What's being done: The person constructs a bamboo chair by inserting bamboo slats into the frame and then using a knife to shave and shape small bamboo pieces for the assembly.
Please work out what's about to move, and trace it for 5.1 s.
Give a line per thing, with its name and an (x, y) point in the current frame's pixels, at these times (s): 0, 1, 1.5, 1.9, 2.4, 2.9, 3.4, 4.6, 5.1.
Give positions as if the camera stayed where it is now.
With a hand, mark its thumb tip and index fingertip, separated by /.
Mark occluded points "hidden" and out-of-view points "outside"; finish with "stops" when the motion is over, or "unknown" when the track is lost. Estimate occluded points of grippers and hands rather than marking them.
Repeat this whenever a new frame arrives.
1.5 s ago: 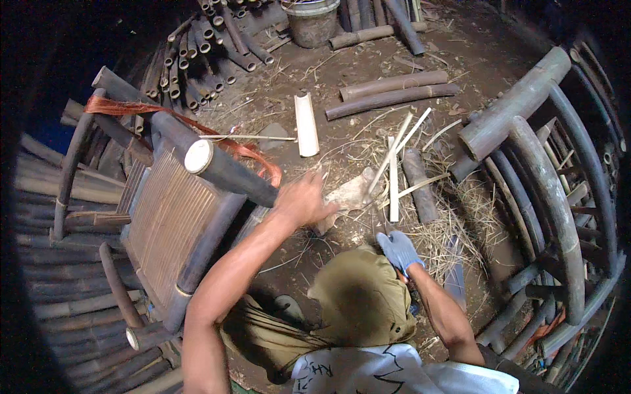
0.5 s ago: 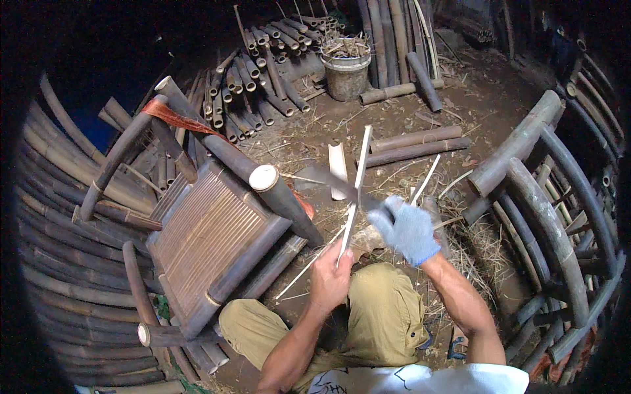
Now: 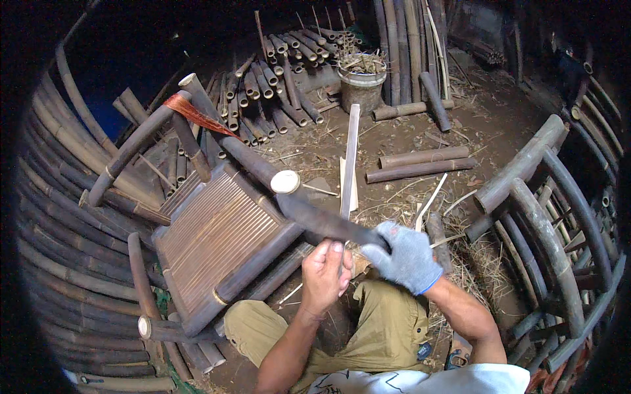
large knife with wooden handle: (333, 226) (357, 175) (371, 147) (345, 168) (324, 234) (447, 109) (416, 136) (404, 224) (400, 224)
flat bamboo slat: (349, 177) (266, 248) (347, 233) (348, 205) (340, 182) (372, 232) (383, 201) (396, 239) (397, 240)
left hand: (338, 244)/(351, 238) (322, 218)/(314, 210) (335, 274)/(347, 259) (339, 267)/(345, 258) (336, 252)/(335, 229) (345, 303)/(344, 278) (375, 222)/(368, 194) (397, 245)/(392, 233) (396, 244)/(394, 234)
right hand: (368, 243)/(382, 235) (366, 207)/(375, 220) (370, 163)/(380, 172) (369, 202)/(388, 200) (358, 247)/(376, 234) (429, 136)/(430, 143) (390, 175)/(391, 183) (415, 261)/(412, 254) (410, 258)/(408, 256)

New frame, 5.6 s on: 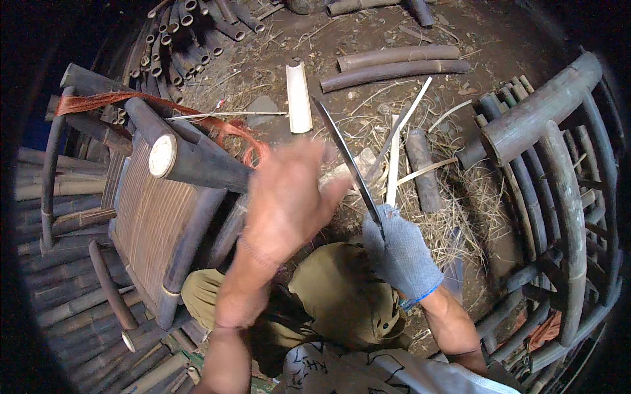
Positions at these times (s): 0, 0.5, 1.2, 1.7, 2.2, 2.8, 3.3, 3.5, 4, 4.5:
large knife with wooden handle: (354, 169) (345, 187) (321, 183) (329, 177) (327, 177) (295, 173) (342, 176) (329, 181) (329, 181) (296, 190)
flat bamboo slat: hidden hidden (328, 192) (333, 194) (329, 188) (323, 179) (329, 174) (323, 179) (323, 186) (318, 186)
left hand: (345, 181)/(332, 161) (372, 123)/(365, 113) (309, 192)/(317, 211) (312, 199)/(323, 209) (301, 197)/(316, 215) (293, 189)/(303, 211) (292, 186)/(304, 210) (289, 190)/(300, 214) (293, 202)/(307, 224) (282, 201)/(300, 224)
right hand: (367, 230)/(371, 229) (357, 210)/(362, 214) (343, 221)/(355, 219) (339, 210)/(347, 211) (342, 210)/(351, 212) (330, 205)/(337, 208) (344, 205)/(352, 207) (341, 212)/(352, 213) (341, 216)/(350, 217) (337, 216)/(347, 216)

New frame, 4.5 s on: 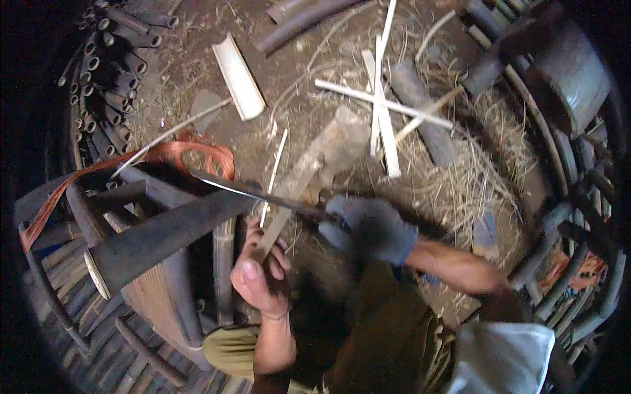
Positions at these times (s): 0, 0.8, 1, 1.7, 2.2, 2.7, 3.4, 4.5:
large knife with wooden handle: (271, 199) (336, 163) (323, 153) (326, 159) (354, 152) (331, 133) (321, 119) (256, 252)
flat bamboo slat: (286, 210) (290, 206) (285, 208) (287, 212) (327, 209) (335, 189) (329, 171) (261, 246)
left hand: (241, 262)/(280, 267) (246, 257)/(281, 264) (245, 260)/(280, 265) (252, 257)/(284, 266) (330, 252)/(331, 246) (331, 232)/(332, 232) (328, 235)/(327, 228) (267, 289)/(284, 274)
right hand: (333, 216)/(346, 208) (354, 189)/(366, 189) (353, 192)/(361, 187) (349, 191)/(356, 185) (371, 201)/(379, 192) (347, 177)/(361, 173) (344, 167)/(359, 163) (328, 287)/(342, 254)

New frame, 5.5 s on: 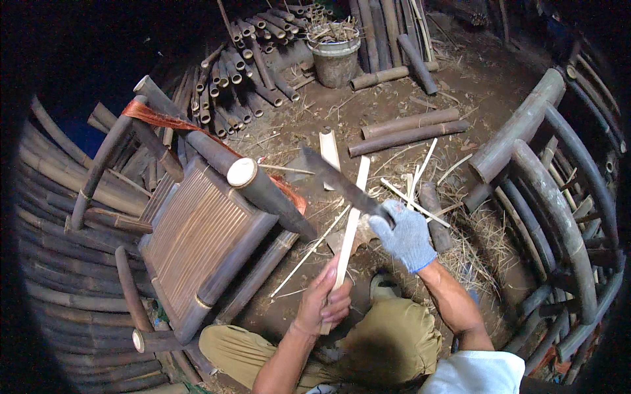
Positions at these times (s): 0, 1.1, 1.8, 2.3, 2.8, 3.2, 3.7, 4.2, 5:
large knife with wooden handle: (345, 186) (301, 239) (359, 143) (389, 209) (398, 222) (405, 224) (397, 235) (428, 243) (382, 192)
flat bamboo slat: (348, 241) (329, 215) (336, 265) (99, 201) (145, 185) (146, 181) (149, 181) (144, 183) (138, 192)
left hand: (330, 269)/(346, 249) (323, 260)/(329, 249) (325, 297)/(331, 275) (116, 197)/(131, 184) (172, 168)/(165, 180) (171, 161)/(164, 173) (165, 168)/(160, 176) (159, 166)/(156, 169) (159, 178)/(153, 171)
right hand: (369, 222)/(383, 216) (343, 250)/(362, 238) (381, 184)/(387, 184) (396, 232)/(406, 223) (402, 252)/(412, 237) (404, 250)/(415, 237) (400, 260)/(409, 247) (426, 255)/(436, 236) (376, 216)/(397, 175)

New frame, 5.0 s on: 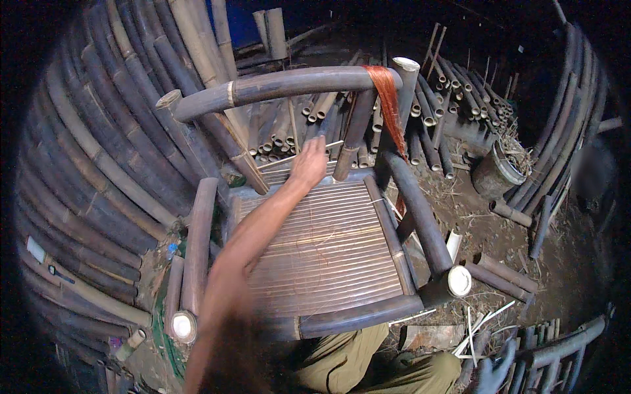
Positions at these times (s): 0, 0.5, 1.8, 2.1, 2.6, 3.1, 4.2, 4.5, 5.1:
large knife with wooden handle: (507, 357) (343, 149) (359, 201) (385, 235) (380, 247) stops
flat bamboo slat: (301, 156) (296, 157) (303, 161) (303, 161) (303, 161) (308, 163) stops
left hand: (325, 157)/(323, 142) (275, 180)/(276, 159) (296, 190)/(305, 171) (312, 207)/(321, 201) (304, 165)/(305, 158) (295, 148)/(292, 134) (301, 158)/(306, 153) (296, 152)/(301, 145) (302, 155)/(304, 154)
right hand: (486, 362)/(512, 346) (344, 200)/(350, 172) (356, 236)/(360, 199) (384, 273)/(397, 246) (360, 195)/(360, 202) (307, 139)/(312, 137) (325, 263)/(326, 263) (411, 303)/(402, 314) (307, 188)/(330, 171)

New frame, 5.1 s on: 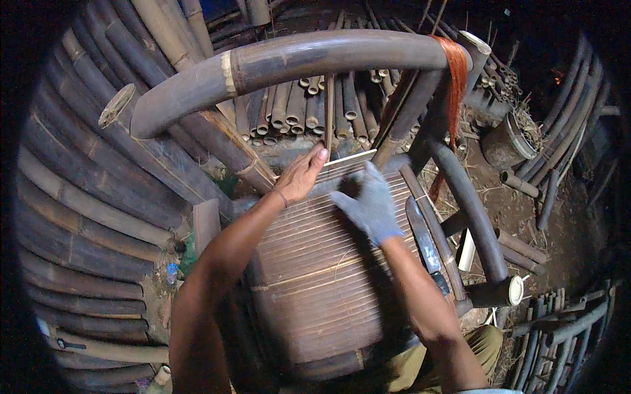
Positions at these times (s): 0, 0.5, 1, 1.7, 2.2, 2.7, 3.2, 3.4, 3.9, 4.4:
large knife with wooden handle: (427, 248) (427, 248) (427, 248) (427, 248) (427, 248) (457, 246) (506, 309) (485, 306) (514, 342) (492, 361)
flat bamboo slat: (334, 162) (330, 164) (331, 164) (320, 162) (320, 162) (320, 162) hidden hidden hidden hidden
narrow bamboo slat: hidden hidden hidden hidden hidden (502, 308) (502, 308) (502, 308) (506, 344) (484, 334)
left hand: (324, 152)/(318, 144) (316, 181)/(316, 158) (320, 173)/(317, 165) (337, 259)/(336, 246) (322, 256)/(318, 237) (318, 243)/(312, 234) (400, 303)/(406, 290) (452, 347)/(456, 340) (471, 328)/(463, 327) (497, 302)/(495, 296)
right hand: (336, 196)/(361, 169) (455, 179)/(436, 162) (327, 226)/(332, 231) (418, 380)/(420, 345) (474, 350)/(497, 325) (467, 296)/(470, 282) (492, 325)/(493, 328) (467, 322)/(471, 326) (494, 358)/(493, 359) (478, 380)/(486, 373)

